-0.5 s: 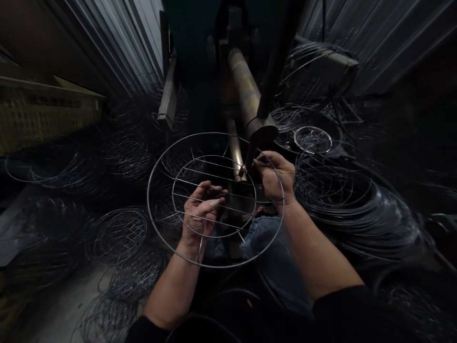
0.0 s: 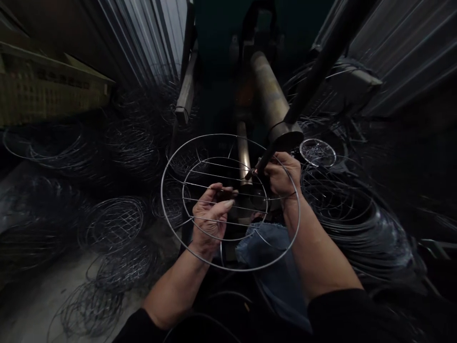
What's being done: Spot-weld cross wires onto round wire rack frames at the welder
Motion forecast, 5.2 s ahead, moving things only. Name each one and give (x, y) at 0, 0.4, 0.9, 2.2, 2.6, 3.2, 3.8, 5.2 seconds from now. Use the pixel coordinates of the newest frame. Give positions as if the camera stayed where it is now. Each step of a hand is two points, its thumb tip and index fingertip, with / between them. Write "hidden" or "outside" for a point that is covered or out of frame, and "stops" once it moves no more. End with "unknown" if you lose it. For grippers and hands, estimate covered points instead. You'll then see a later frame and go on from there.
round wire rack frame: (227, 200) (233, 203) (233, 204) (241, 205) (242, 206) (237, 204) (227, 200) (225, 200)
left hand: (235, 202)/(222, 185) (236, 205)/(225, 190) (236, 206)/(224, 192) (247, 211)/(232, 196) (247, 213)/(231, 198) (240, 209)/(228, 196) (236, 209)/(223, 190) (228, 200)/(232, 195)
right hand: (258, 161)/(261, 160) (258, 163)/(262, 160) (258, 163)/(262, 161) (254, 161)/(261, 157) (253, 162)/(261, 159) (291, 206)/(300, 191) (276, 191)/(283, 190) (274, 187)/(277, 187)

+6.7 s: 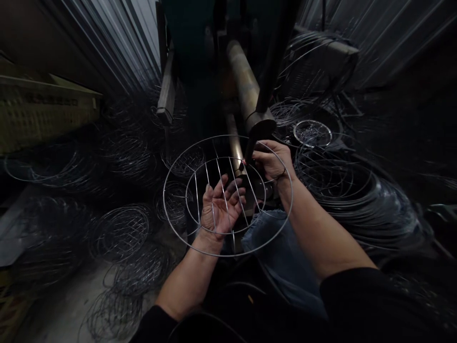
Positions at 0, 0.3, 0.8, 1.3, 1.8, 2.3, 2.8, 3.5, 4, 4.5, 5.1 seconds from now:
round wire rack frame: (226, 195) (226, 194) (221, 194) (217, 191) (215, 183) (216, 184) (217, 182) (219, 191) (216, 190) (215, 186) (216, 187)
left hand: (210, 180)/(227, 177) (214, 186)/(227, 176) (220, 194)/(224, 174) (214, 188)/(219, 170) (209, 177)/(214, 164) (209, 179)/(213, 167) (210, 177)/(216, 167) (220, 194)/(225, 169) (226, 193)/(220, 170) (225, 187)/(218, 166) (225, 196)/(219, 168)
right hand: (249, 151)/(254, 149) (274, 180)/(277, 172) (270, 168)/(277, 169) (263, 166)/(270, 168) (251, 149)/(259, 154) (249, 150)/(255, 154) (247, 150)/(255, 156) (265, 177)/(269, 175) (256, 161)/(261, 161) (256, 157)/(258, 158) (268, 200)/(271, 191)

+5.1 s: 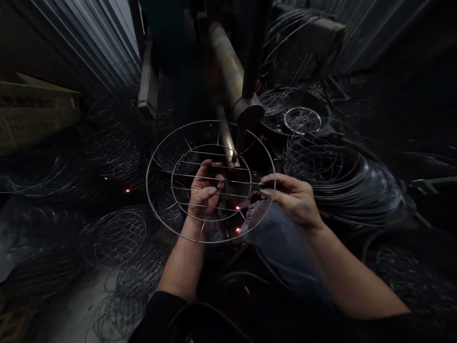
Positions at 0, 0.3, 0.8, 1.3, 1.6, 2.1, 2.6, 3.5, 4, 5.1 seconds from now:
round wire rack frame: (211, 182) (213, 180) (220, 179) (230, 207) (239, 202) (240, 212) (234, 216) (116, 243) stops
left hand: (218, 190)/(211, 162) (220, 189)/(212, 163) (218, 195)/(214, 167) (174, 216)/(175, 211) (191, 206)/(192, 206) (193, 220)/(191, 214) (185, 228)/(182, 222) outside (112, 276)/(111, 277) (182, 244)/(180, 240)
right hand: (262, 191)/(264, 182) (263, 184)/(266, 183) (264, 184)/(269, 183) (262, 197)/(264, 193) (274, 208)/(276, 205) (281, 221)/(283, 218) (274, 222)/(276, 219) (138, 248)/(135, 249) (225, 218)/(231, 212) (238, 225)/(238, 221)

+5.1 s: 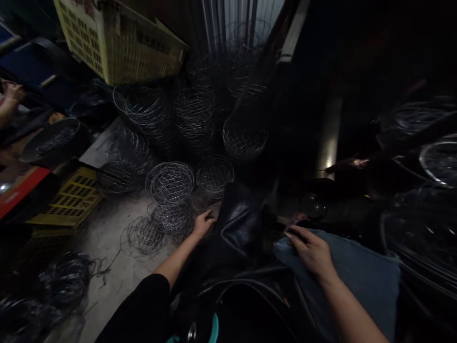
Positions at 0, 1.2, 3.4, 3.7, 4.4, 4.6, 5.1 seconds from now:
round wire rack frame: hidden hidden outside hidden (351, 267) (337, 258) (322, 246)
right hand: (289, 233)/(287, 228) (286, 237)/(282, 232) outside unknown

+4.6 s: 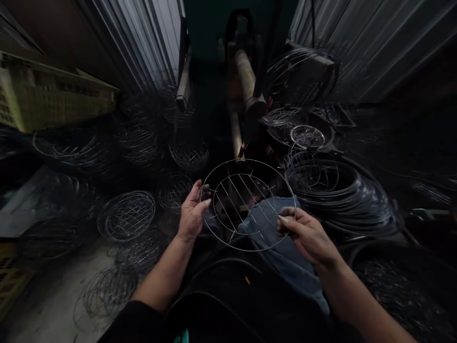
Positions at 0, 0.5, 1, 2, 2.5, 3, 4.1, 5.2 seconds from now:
round wire rack frame: (246, 205) (235, 200) (228, 178) (226, 172) (222, 171) (223, 166) (228, 164) (221, 162)
left hand: (211, 200)/(202, 180) (199, 195)/(192, 176) (178, 160)/(187, 148) (186, 162)/(189, 143) (183, 159)/(186, 142) (184, 154)/(186, 139) (188, 143)/(201, 139) (193, 176)/(190, 163)
right hand: (280, 216)/(281, 214) (268, 225)/(267, 218) (279, 200)/(271, 206) (252, 147)/(252, 146) (248, 143)/(250, 145) (247, 136)/(248, 140) (261, 187)/(265, 179) (249, 139)/(251, 142)

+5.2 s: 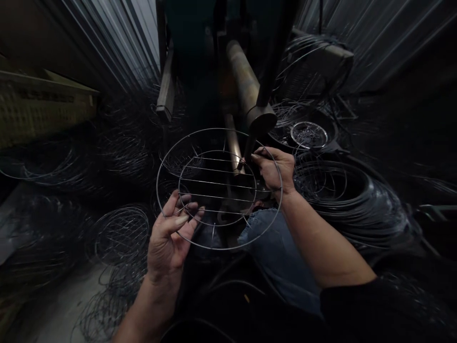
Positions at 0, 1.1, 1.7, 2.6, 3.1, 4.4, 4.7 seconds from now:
round wire rack frame: (218, 188) (228, 190) (233, 204) (238, 209) (216, 192) stops
left hand: (184, 214)/(180, 193) (146, 159)/(158, 154) (180, 179)/(181, 167) (175, 198)/(176, 185) (164, 200)/(167, 185) (169, 200)/(170, 186) (170, 201)/(171, 188)
right hand: (250, 154)/(252, 158) (275, 188)/(279, 177) (259, 163)/(266, 159) (277, 180)/(283, 175) (252, 156)/(256, 153) (249, 152)/(254, 151) (247, 151)/(253, 151)

